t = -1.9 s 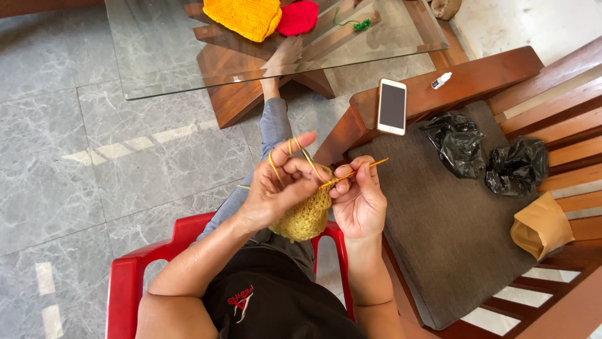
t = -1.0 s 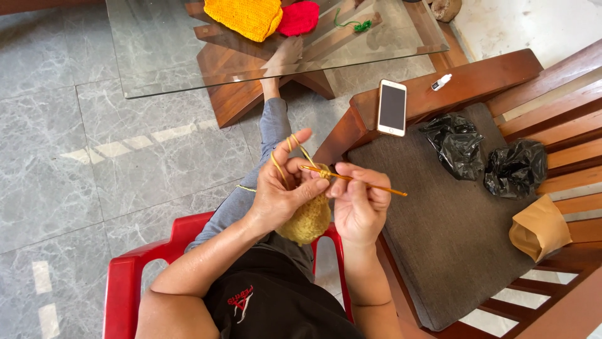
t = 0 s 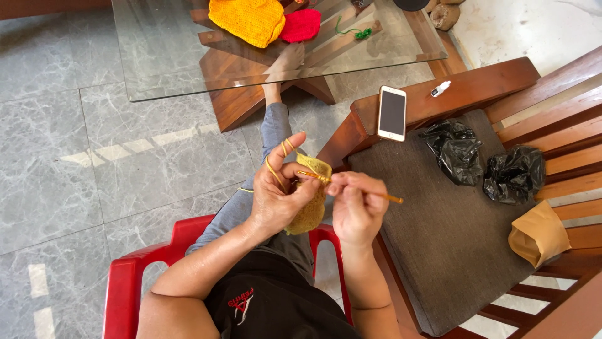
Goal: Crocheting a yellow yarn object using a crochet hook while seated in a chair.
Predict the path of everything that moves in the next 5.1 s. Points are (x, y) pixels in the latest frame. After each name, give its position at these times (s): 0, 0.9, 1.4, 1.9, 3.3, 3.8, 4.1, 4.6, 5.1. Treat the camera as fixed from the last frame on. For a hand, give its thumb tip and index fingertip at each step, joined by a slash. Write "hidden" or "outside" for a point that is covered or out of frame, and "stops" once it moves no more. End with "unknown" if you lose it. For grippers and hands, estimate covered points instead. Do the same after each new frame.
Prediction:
gold crochet hook: (350, 186) (336, 203) (340, 210) (349, 218) (357, 212) (360, 214) (357, 222) (363, 215) (355, 209)
mustard yellow crochet piece with yarn: (307, 203) (290, 208) (285, 211) (277, 221) (285, 221) (289, 217) (287, 219) (290, 222) (294, 219)
left hand: (320, 181)/(300, 133) (306, 184)/(290, 126) (299, 182)/(292, 131) (306, 199)/(305, 143) (311, 201)/(298, 132) (311, 201)/(299, 133) (310, 204)/(301, 136) (315, 206)/(297, 133) (314, 196)/(292, 133)
right hand: (353, 186)/(352, 182) (334, 212)/(334, 209) (339, 218)/(338, 215) (341, 221)/(341, 220) (348, 217)/(347, 217) (353, 218)/(353, 217) (350, 228)/(350, 229) (357, 219)/(358, 220) (351, 214)/(354, 216)

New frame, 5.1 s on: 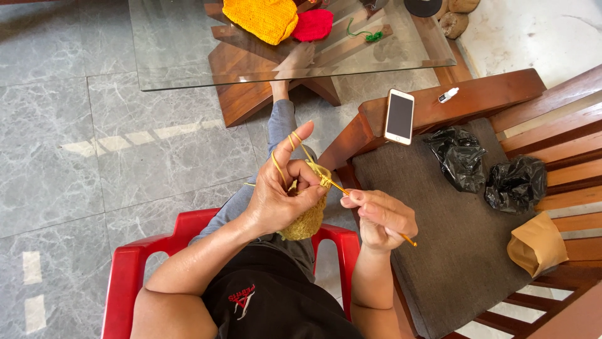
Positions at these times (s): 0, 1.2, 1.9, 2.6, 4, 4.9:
gold crochet hook: (365, 206) (367, 189) (368, 193) (353, 200) (368, 188) (365, 184)
mustard yellow crochet piece with yarn: (305, 213) (311, 210) (307, 209) (314, 203) (308, 210) (301, 220)
left hand: (325, 191)/(307, 127) (328, 193)/(315, 136) (324, 186)/(319, 140) (317, 177)/(297, 133) (324, 179)/(315, 136) (328, 195)/(323, 141)
right hand: (361, 211)/(363, 213) (374, 191)/(372, 184) (372, 195)/(372, 186) (363, 208)/(361, 203) (378, 188)/(375, 181) (372, 182)/(368, 176)

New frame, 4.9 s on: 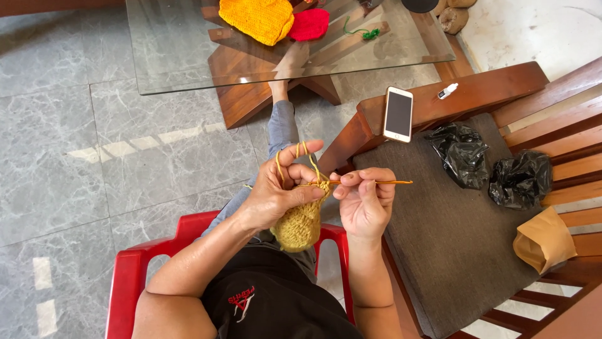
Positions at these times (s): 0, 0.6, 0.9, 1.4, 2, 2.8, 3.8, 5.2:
gold crochet hook: (362, 183) (364, 184) (362, 187) (364, 189) (373, 188) (337, 193) (346, 195) (338, 218)
mustard yellow crochet piece with yarn: (298, 220) (286, 224) (287, 228) (285, 228) (291, 212) (289, 223) (310, 222) (283, 218)
left hand: (325, 195)/(318, 141) (317, 209)/(323, 154) (317, 209)/(324, 157) (315, 210)/(318, 150) (316, 188)/(289, 122) (316, 198)/(273, 122) (324, 214)/(298, 125) (300, 194)/(290, 128)
right hand: (370, 181)/(365, 175) (381, 180)/(372, 176) (374, 185)/(367, 180) (372, 191)/(364, 186) (382, 189)/(375, 182) (338, 196)/(332, 190) (352, 197)/(346, 190) (322, 206)/(328, 202)

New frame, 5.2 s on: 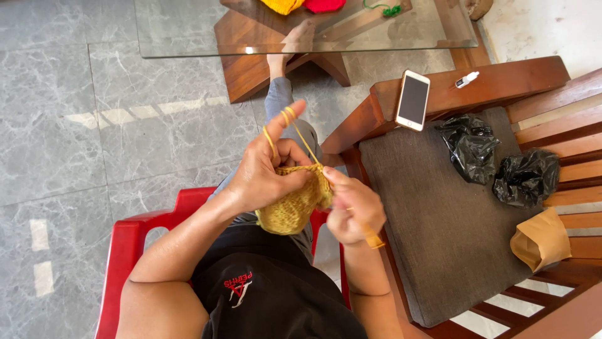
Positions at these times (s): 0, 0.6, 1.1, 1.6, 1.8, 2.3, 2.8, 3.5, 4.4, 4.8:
gold crochet hook: (349, 207) (369, 212) (342, 188) (327, 186) (343, 201) (369, 203) (367, 190) (362, 172) (368, 181) (368, 174)
mustard yellow crochet piece with yarn: (292, 202) (283, 210) (297, 205) (292, 202) (286, 210) (288, 208) (292, 204) (296, 201) (304, 203) (301, 198)
left hand: (311, 179)/(306, 108) (312, 189)/(318, 132) (321, 186)/(315, 118) (319, 183)/(306, 114) (319, 192)/(316, 122) (314, 185)/(319, 138) (320, 186)/(322, 137) (324, 189)/(327, 141) (324, 192)/(329, 143) (321, 184)/(322, 175)
right hand: (334, 194)/(340, 189) (375, 220)/(369, 209) (335, 188)/(334, 183) (316, 186)/(315, 188) (336, 204)/(333, 194) (375, 206)/(370, 199) (377, 189)/(366, 184) (375, 169)/(360, 168) (369, 180)/(354, 175) (371, 169)/(358, 169)

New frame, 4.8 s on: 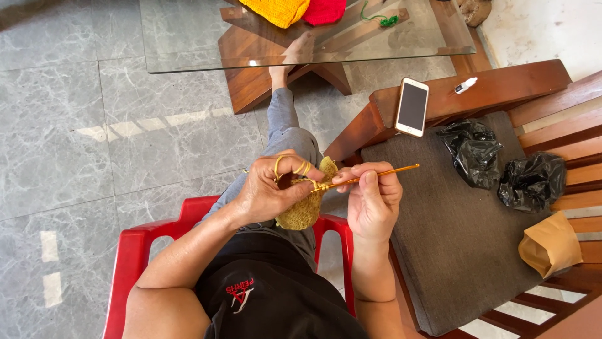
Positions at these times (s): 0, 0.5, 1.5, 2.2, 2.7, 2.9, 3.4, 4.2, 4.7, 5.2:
gold crochet hook: (367, 177) (361, 178) (356, 187) (341, 186) (363, 201) (376, 208) (366, 227) (364, 226) (367, 239) (359, 210)
mustard yellow crochet piece with yarn: (301, 202) (296, 199) (303, 208) (311, 209) (297, 220) (297, 213) (290, 220) (289, 223) (278, 227) (290, 209)
left hand: (320, 188)/(321, 179) (311, 172)/(308, 149) (328, 187)/(320, 131) (329, 181)/(287, 114) (320, 196)/(300, 114) (321, 197)/(303, 113) (313, 196)/(305, 115) (316, 198)/(318, 134) (305, 207)/(325, 145) (313, 190)/(307, 128)
right hand: (370, 173)/(357, 173) (360, 174)/(348, 173) (347, 185)/(348, 179) (329, 185)/(331, 179) (363, 207)/(358, 196) (376, 215)/(368, 205) (368, 237)/(366, 220) (366, 238)/(362, 224) (368, 251)/(359, 238) (365, 223)/(363, 215)

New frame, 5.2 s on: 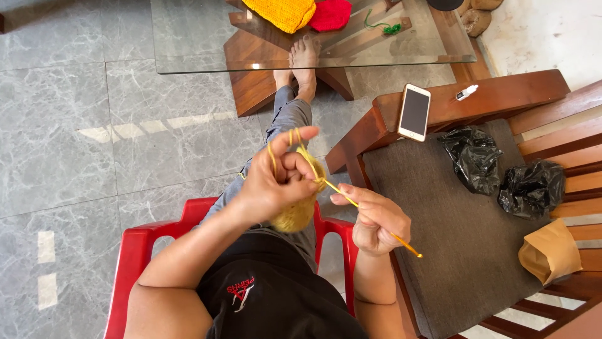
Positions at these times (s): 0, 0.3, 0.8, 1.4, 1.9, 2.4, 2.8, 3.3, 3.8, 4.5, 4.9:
gold crochet hook: (362, 209) (374, 224) (372, 217) (375, 208) (333, 172) (312, 179) (293, 187) (294, 189) (300, 198) (306, 224) (276, 209)
mustard yellow crochet piece with yarn: (295, 207) (287, 218) (288, 217) (299, 214) (292, 195) (271, 193) (270, 198) (262, 217) (258, 226) (250, 227) (250, 227)
left hand: (318, 189)/(313, 128) (310, 193)/(326, 145) (316, 195)/(319, 144) (325, 195)/(315, 131) (305, 185)/(298, 123) (282, 173)/(264, 110) (279, 183)/(261, 118) (268, 201)/(259, 126) (258, 209)/(264, 143) (239, 211)/(272, 161) (256, 210)/(252, 137)
right hand: (369, 222)/(367, 214) (371, 231)/(365, 223) (371, 224)/(365, 215) (375, 210)/(364, 204) (334, 169)/(324, 167) (306, 173)/(308, 173) (284, 179)/(284, 177) (293, 186)/(287, 181) (304, 198)/(296, 191) (316, 231)/(307, 221) (262, 201)/(269, 199)

